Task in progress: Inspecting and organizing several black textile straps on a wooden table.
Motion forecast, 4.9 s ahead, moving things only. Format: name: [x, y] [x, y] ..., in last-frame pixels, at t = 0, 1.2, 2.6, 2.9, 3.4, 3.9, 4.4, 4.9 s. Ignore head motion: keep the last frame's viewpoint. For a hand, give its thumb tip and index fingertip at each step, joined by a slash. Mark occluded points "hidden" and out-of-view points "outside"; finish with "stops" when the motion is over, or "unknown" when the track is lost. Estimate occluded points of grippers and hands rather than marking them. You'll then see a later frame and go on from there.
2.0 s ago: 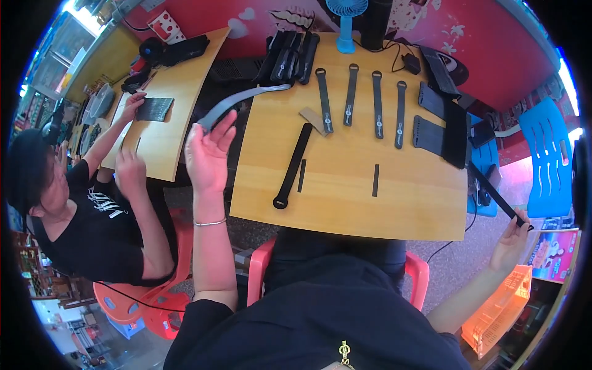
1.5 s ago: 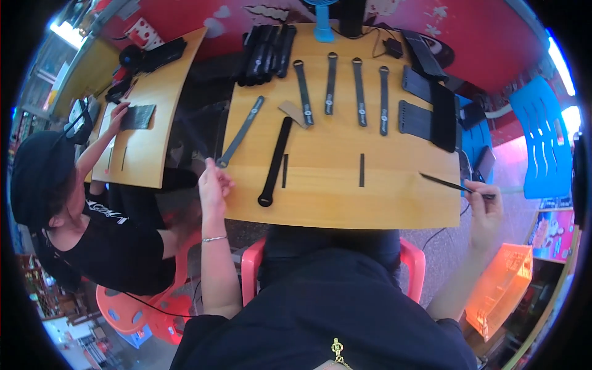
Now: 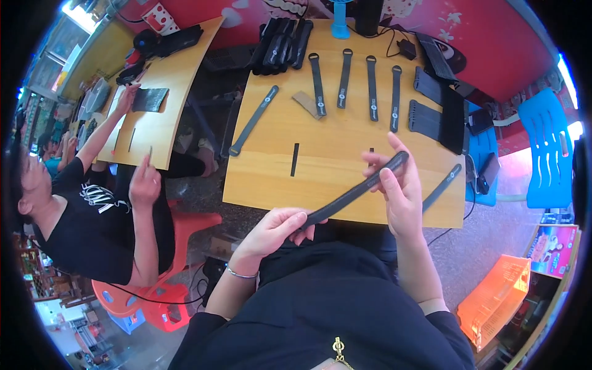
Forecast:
layered black textile strap: [353, 192] [337, 206] [334, 205] [331, 206] [331, 203] [332, 204] [333, 209] [315, 227]
left hand: [303, 210]/[321, 216] [332, 207]/[332, 190] [333, 210]/[331, 195] [328, 212]/[330, 195] [329, 208]/[323, 186] [338, 207]/[326, 194] [333, 209]/[329, 209] [325, 230]/[320, 234]
right hand: [384, 170]/[390, 141] [348, 206]/[343, 183] [346, 208]/[344, 200] [338, 209]/[340, 203] [335, 206]/[340, 201] [343, 206]/[345, 202] [344, 208]/[349, 203] [341, 220]/[340, 216]

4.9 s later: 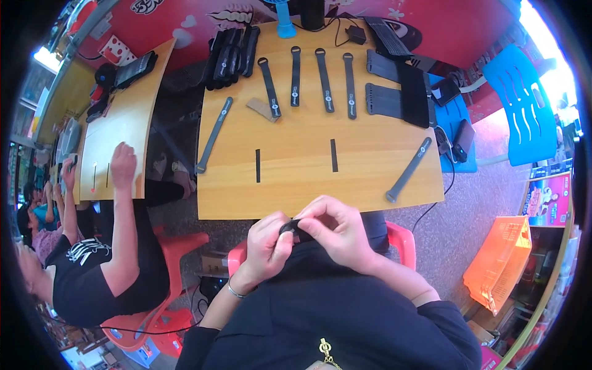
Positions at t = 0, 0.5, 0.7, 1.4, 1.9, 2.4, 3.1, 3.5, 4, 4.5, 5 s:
layered black textile strap: [290, 228] [122, 188] [204, 214] [231, 232] [239, 220] [272, 206] [295, 219] [294, 219] [287, 229] [262, 223] [246, 211]
black textile strap with white logo: hidden [488, 134] [502, 176] [379, 187] [379, 165] stops
left hand: [295, 230]/[293, 235] [124, 242]/[133, 238] [136, 236]/[149, 217] [203, 194]/[217, 213] [216, 196]/[231, 178] [275, 210]/[272, 185] [292, 215]/[289, 202] [293, 216]/[283, 207] [283, 225]/[280, 221] [281, 235]/[281, 228] [280, 243]/[281, 234]
right hand: [308, 217]/[306, 213] [504, 173]/[500, 165] [526, 185]/[523, 173] [410, 144]/[392, 137] [397, 139]/[393, 123] [351, 191]/[348, 179] [305, 218]/[301, 206] [309, 216]/[299, 208] [307, 224]/[295, 219] [306, 230]/[297, 222] [302, 230]/[295, 223]

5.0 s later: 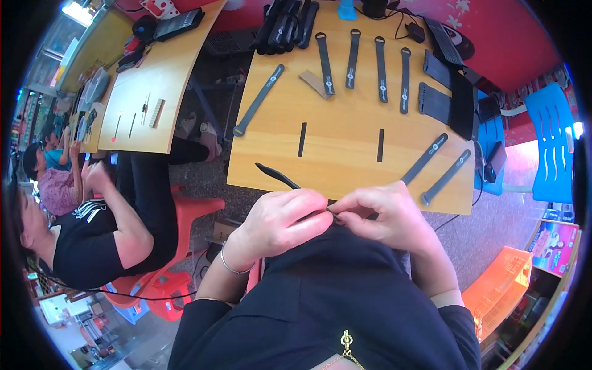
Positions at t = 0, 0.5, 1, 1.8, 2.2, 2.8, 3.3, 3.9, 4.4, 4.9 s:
layered black textile strap: [290, 183] [285, 182] [284, 185] [275, 193] [259, 202] [261, 201] [275, 188] [305, 137] [313, 122] [304, 126]
left hand: [319, 223]/[324, 215] [318, 223]/[321, 228] [323, 221]/[330, 221] [321, 223]/[328, 217] [325, 224]/[330, 224] [335, 220]/[341, 216] [341, 220]/[349, 217] [366, 204]/[341, 193] [368, 196]/[354, 193] [358, 191]/[352, 183]
right hand: [347, 213]/[341, 205] [342, 220]/[335, 209] [346, 215]/[342, 195] [345, 217]/[335, 189] [347, 217]/[339, 195] [345, 207]/[336, 193] [363, 205]/[358, 204] [366, 176]/[368, 175] [373, 178]/[373, 179] [356, 178]/[357, 176]

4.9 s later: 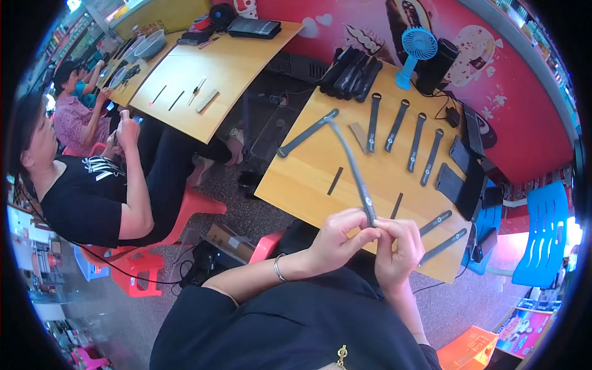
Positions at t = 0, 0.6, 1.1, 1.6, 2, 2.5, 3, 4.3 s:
layered black textile strap: [355, 171] [401, 200] [386, 210] [395, 219] [247, 129] [296, 162] [284, 150] [301, 149]
black textile strap with white logo: hidden [397, 239] [381, 219] [387, 220] [507, 242] [496, 238] [379, 158] [327, 138]
left hand: [381, 235]/[376, 228] [364, 250]/[349, 249] [357, 253]/[365, 251] [357, 251]/[340, 255] [196, 164]/[205, 186] [239, 132]/[246, 157] [299, 162]/[298, 137] [303, 129]/[317, 108]
right hand: [381, 225]/[384, 223] [411, 226]/[408, 230] [351, 265]/[379, 242] [379, 248]/[377, 251] [514, 270]/[506, 277] [514, 246]/[514, 240] [404, 152]/[407, 149] [326, 157]/[333, 133]

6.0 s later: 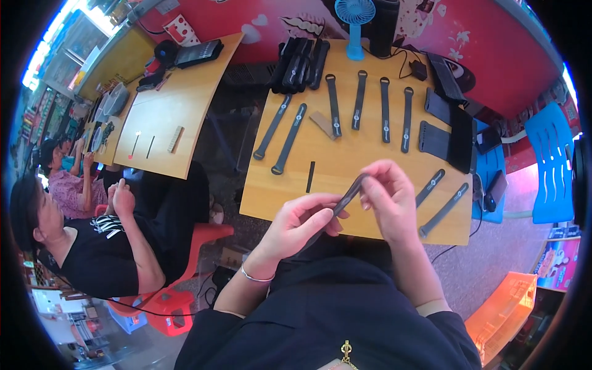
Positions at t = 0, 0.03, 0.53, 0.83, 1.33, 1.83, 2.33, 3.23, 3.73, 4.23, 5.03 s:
layered black textile strap: [340, 205] [342, 204] [360, 182] [345, 181] [337, 170] [309, 176] [336, 181] [361, 180] [352, 173] [365, 159] [347, 151]
left hand: [330, 209]/[342, 196] [330, 208]/[343, 196] [327, 205]/[349, 199] [321, 189]/[355, 190] [320, 188]/[341, 174] [316, 182]/[330, 177] [350, 217]/[338, 198] [343, 212]/[344, 201] [339, 201]/[340, 194] [336, 198]/[336, 188] [337, 192]/[337, 189]
right hand: [365, 179]/[363, 172] [371, 171]/[369, 165] [410, 127]/[408, 122] [401, 131]/[400, 125] [386, 149]/[390, 137] [341, 208]/[342, 197] [354, 213]/[353, 203] [355, 209]/[361, 190] [348, 202]/[356, 185] [345, 198]/[349, 173] [347, 193]/[350, 181]

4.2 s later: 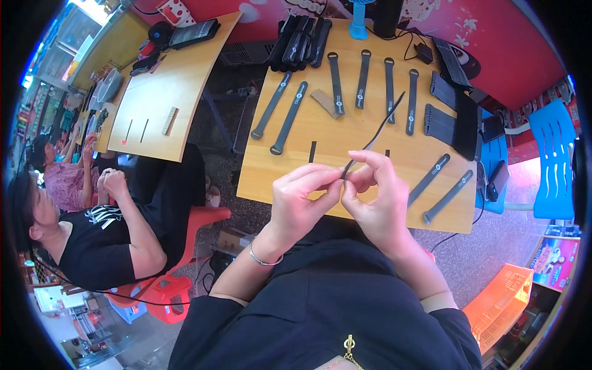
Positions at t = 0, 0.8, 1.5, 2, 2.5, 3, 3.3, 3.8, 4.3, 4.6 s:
layered black textile strap: [374, 139] [355, 130] [339, 137] [342, 140] [340, 150] [332, 154] [322, 142] [312, 137] [301, 126] [320, 120]
left hand: [341, 180]/[341, 169] [343, 174]/[343, 170] [345, 162]/[341, 164] [351, 167]/[343, 172] [346, 185]/[334, 193] [339, 190]/[331, 197] [338, 189]/[325, 199] [337, 191]/[322, 199] [344, 196]/[325, 201] [355, 210]/[337, 207]
right hand: [350, 180]/[357, 154] [353, 175]/[359, 161] [350, 169]/[354, 156] [355, 171]/[359, 160] [355, 187]/[364, 175] [342, 201]/[344, 183] [343, 196]/[346, 183] [339, 194]/[350, 171] [349, 191]/[376, 180] [360, 191]/[394, 186]

